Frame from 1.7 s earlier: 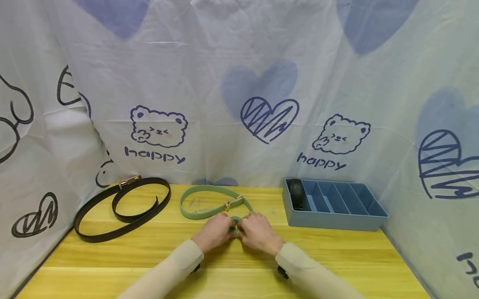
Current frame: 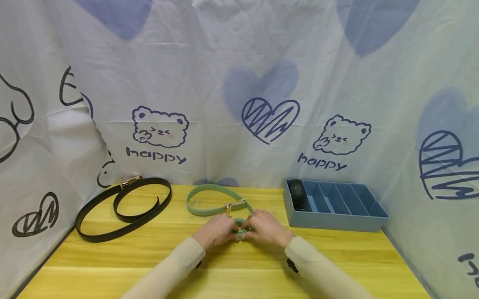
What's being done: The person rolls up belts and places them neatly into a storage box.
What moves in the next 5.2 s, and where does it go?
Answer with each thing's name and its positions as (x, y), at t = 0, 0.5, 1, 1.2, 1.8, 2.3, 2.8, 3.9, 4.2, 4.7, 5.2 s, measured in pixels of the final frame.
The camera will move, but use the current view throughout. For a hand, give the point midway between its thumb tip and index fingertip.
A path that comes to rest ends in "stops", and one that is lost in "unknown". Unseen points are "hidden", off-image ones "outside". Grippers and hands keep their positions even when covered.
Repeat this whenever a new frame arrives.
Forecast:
green belt with gold buckle: (224, 210) (224, 209) (225, 210) (225, 209) (229, 209) (232, 209) (236, 211) (242, 216) (242, 216) stops

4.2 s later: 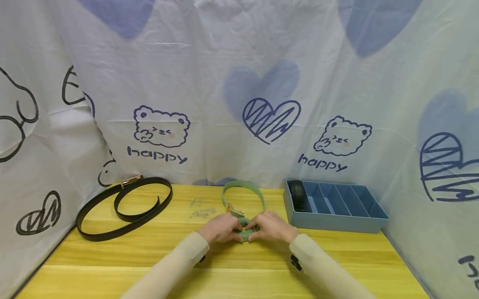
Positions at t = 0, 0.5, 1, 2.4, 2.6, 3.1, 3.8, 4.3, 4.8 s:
left hand: (241, 234) (240, 235) (238, 236) (240, 236) (241, 235) (240, 237) (241, 236) (242, 217) (223, 210)

